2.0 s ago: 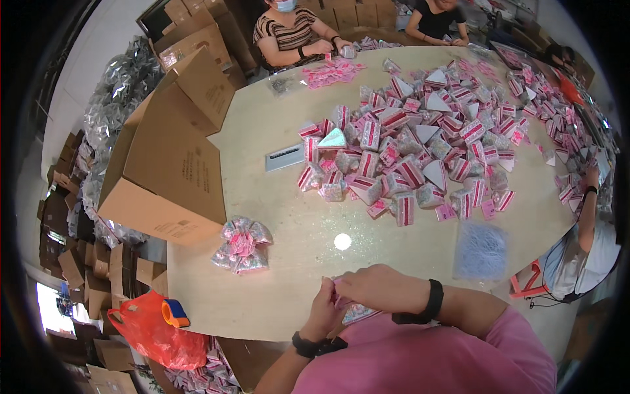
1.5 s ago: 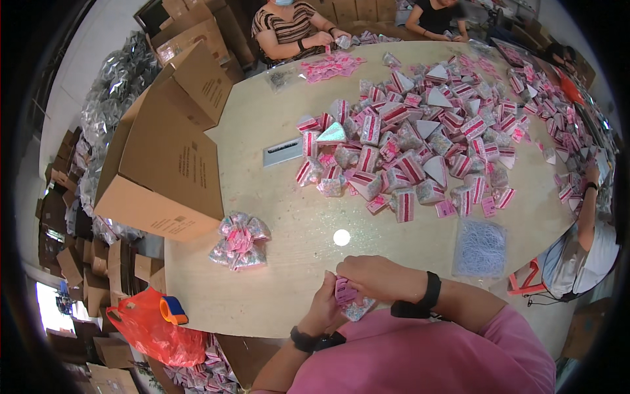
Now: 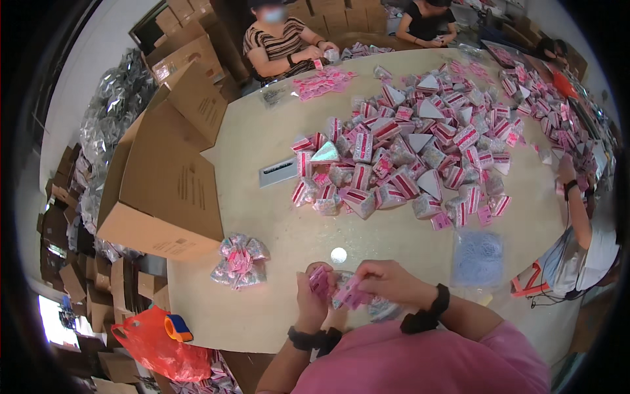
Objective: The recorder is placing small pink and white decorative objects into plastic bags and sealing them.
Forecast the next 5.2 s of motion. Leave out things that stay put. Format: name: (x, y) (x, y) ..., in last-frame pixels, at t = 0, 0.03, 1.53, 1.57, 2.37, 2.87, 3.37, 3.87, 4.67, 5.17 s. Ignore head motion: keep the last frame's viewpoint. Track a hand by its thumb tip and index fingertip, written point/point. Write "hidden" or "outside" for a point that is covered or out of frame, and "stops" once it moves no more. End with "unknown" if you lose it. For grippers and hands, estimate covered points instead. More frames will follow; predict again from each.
bunch of bagged cake-slice toys: (327, 286) (327, 285) (344, 301) (345, 300) (353, 290) (364, 290) (353, 286) (344, 292) (340, 303) (311, 279)
bagged cake-slice toy with pink tag: (458, 212) (458, 212) (452, 224) (453, 226) hidden hidden hidden hidden hidden hidden
bagged cake-slice toy with pink tag: (426, 206) (426, 206) (426, 206) (426, 206) (426, 206) (426, 206) (411, 227) (391, 271) (388, 269) (368, 269)
left hand: (300, 271)/(329, 269) (298, 271)/(329, 268) (312, 280)/(334, 284) (308, 279)/(331, 283) (301, 271)/(334, 267) (358, 289)/(357, 278) (362, 292)/(355, 279) (343, 294)/(345, 289) (329, 293)/(328, 293) (316, 269)/(313, 273)
right hand: (362, 281)/(362, 279) (356, 286)/(356, 284) (409, 244)/(410, 243) (409, 242)/(409, 240) (334, 297)/(334, 293) (359, 258)/(357, 251) (395, 244)/(395, 237) (405, 252)/(408, 242) (397, 243)/(401, 238) (358, 304)/(355, 295)

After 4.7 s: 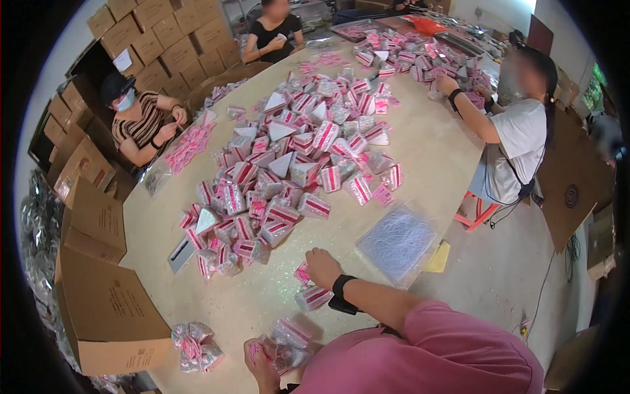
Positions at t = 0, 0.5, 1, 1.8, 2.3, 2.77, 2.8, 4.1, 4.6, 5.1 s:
bunch of bagged cake-slice toys: (279, 348) (242, 340) (284, 337) (273, 342) (279, 343) (281, 348) (281, 348) (249, 344) (247, 346) (235, 346)
bagged cake-slice toy with pink tag: (312, 295) (263, 318) hidden hidden hidden hidden hidden hidden hidden hidden
bagged cake-slice toy with pink tag: (251, 250) (251, 250) (251, 250) (251, 250) (266, 279) (278, 298) (278, 300) (291, 303) stops
left hand: (263, 345)/(265, 344) (241, 330)/(242, 334) (230, 339)/(254, 325) (273, 337)/(271, 331) (277, 341)/(275, 338) (277, 345)/(274, 343) (277, 345)/(275, 343) (266, 347)/(254, 343) (275, 356)/(246, 343) (261, 354)/(239, 339)
right hand: (308, 266)/(311, 260) (285, 345)/(279, 339) (263, 349)/(251, 346) (270, 288)/(259, 274) (284, 283)/(273, 277) (279, 309)/(278, 290) (280, 310)/(278, 292) (313, 286)/(314, 278) (300, 283)/(300, 278) (298, 285)/(301, 279)

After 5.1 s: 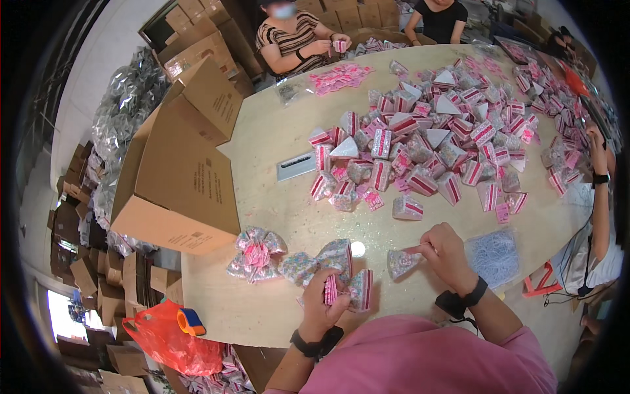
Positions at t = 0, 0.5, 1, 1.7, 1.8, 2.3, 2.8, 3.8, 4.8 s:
bunch of bagged cake-slice toys: (330, 276) (339, 264) (360, 286) (368, 291) (373, 291) (379, 293) (384, 300) (374, 285) (373, 279)
bagged cake-slice toy with pink tag: (403, 262) (392, 290) (381, 324) hidden hidden hidden hidden hidden hidden
left hand: (354, 296)/(336, 271) (328, 265)/(332, 251) (329, 251)/(367, 247) (365, 247)/(369, 232) (368, 242)/(372, 228) (375, 259)/(378, 242) (382, 279)/(387, 270) (379, 274)/(379, 267) (357, 268)/(361, 264)
right hand: (421, 248)/(426, 244) (397, 300)/(388, 291) (366, 268)/(353, 261) (364, 269)/(347, 235) (366, 271)/(347, 231) (368, 278)/(353, 246) (362, 281)/(356, 262) (375, 267)/(374, 261) (479, 251)/(477, 249)

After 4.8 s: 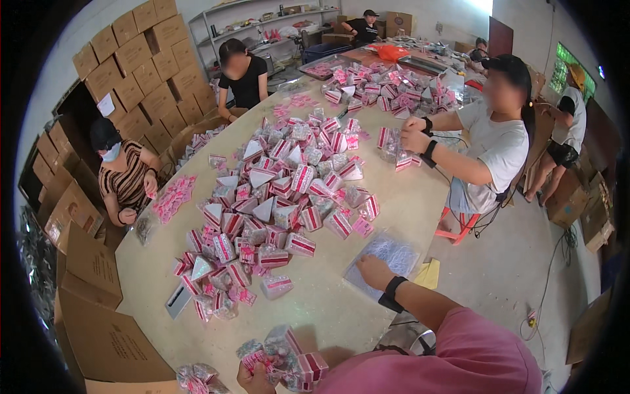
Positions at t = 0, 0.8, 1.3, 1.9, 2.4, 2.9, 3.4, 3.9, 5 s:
bunch of bagged cake-slice toys: (280, 361) (279, 360) (287, 355) (297, 353) (298, 352) (298, 351) (292, 353) (292, 354) (297, 355)
thin white string: hidden (367, 258) (368, 262) (308, 343) (305, 339) (299, 332) (291, 334) (290, 340) (282, 327)
left hand: (260, 361)/(261, 356) (262, 359)/(264, 353) (269, 351)/(272, 345) (286, 343)/(291, 336) (289, 342)/(293, 335) (291, 341)/(294, 333) (291, 342)/(295, 335) (291, 344)/(292, 334) (283, 348)/(286, 340)
right hand: (364, 269)/(362, 268) (367, 255)/(368, 258) (367, 253)/(367, 258) (316, 341)/(322, 347) (311, 339)/(319, 346) (306, 335)/(311, 341) (295, 335)/(303, 336) (295, 345)/(302, 338) (284, 326)/(289, 325)

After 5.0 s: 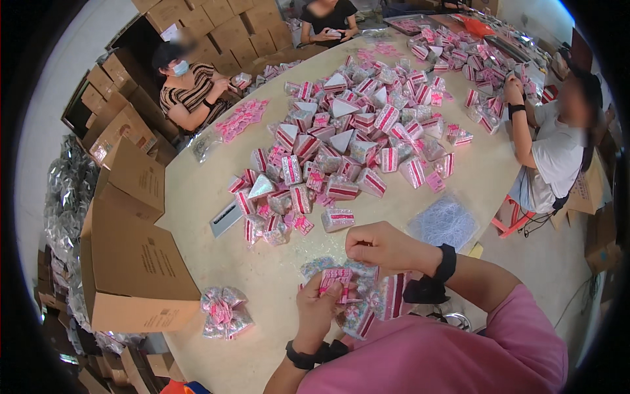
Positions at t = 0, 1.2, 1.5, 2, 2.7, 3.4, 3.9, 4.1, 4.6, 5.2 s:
bunch of bagged cake-slice toys: (349, 294) (340, 295) (340, 295) (339, 293) (318, 293) (291, 288) (298, 290) (302, 298) (310, 294) (307, 295)
thin white string: (348, 258) (360, 269) (362, 268) (362, 266) (348, 272) (292, 286) (306, 299) (301, 286) (293, 292) (294, 296)
left hand: (338, 283)/(343, 275) (321, 280)/(325, 274) (318, 281)/(322, 274) (317, 280)/(322, 273) (302, 285)/(306, 278) (295, 302)/(298, 291) (292, 300)/(294, 292) (297, 295)/(298, 290) (288, 291)/(292, 291) (292, 299)/(293, 305)
right hand: (351, 256)/(355, 257) (368, 265)/(370, 272) (373, 261)/(375, 268) (371, 259)/(374, 265) (370, 274)/(378, 279) (293, 282)/(300, 288) (324, 311)/(326, 307) (310, 288)/(313, 284) (301, 296)/(298, 291) (298, 293)/(299, 296)

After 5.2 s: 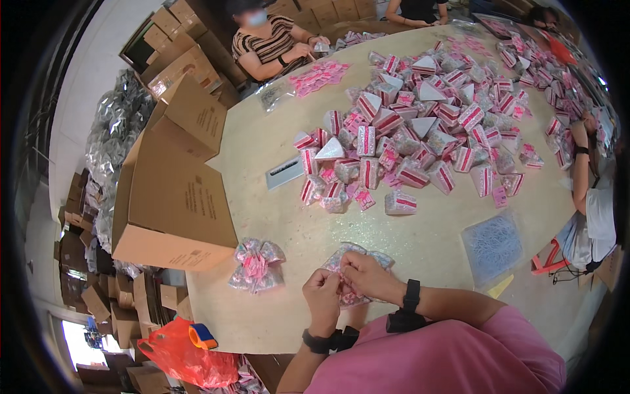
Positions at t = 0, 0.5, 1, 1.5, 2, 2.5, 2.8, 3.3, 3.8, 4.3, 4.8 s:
bunch of bagged cake-slice toys: (354, 274) (350, 278) (343, 294) (327, 305) (275, 286) (258, 276) (258, 282) stops
bagged cake-slice toy with pink tag: (401, 203) (401, 203) (401, 203) (401, 203) (401, 203) (401, 203) (401, 203) (402, 210) (395, 270) (382, 282) (342, 280)
thin white string: (340, 271) (335, 275) (343, 274) (328, 284) hidden hidden hidden hidden hidden hidden hidden
left hand: (336, 274)/(336, 280) (333, 271)/(334, 277) (337, 273)/(344, 276) (320, 285)/(327, 285) (235, 262)/(235, 265) (256, 245)/(256, 246) (360, 223)/(355, 221) (397, 195)/(396, 203) (376, 267)/(383, 265) (361, 253)/(377, 251) (325, 269)/(343, 260)
right hand: (344, 269)/(344, 272) (344, 277)/(341, 278) (349, 282)/(351, 281) (334, 261)/(340, 262) (383, 275)/(384, 280) (461, 247)/(461, 250) (442, 269)/(442, 273) (426, 276)/(425, 280) (402, 261)/(396, 255) (391, 280)/(383, 253) (375, 255)/(371, 249)

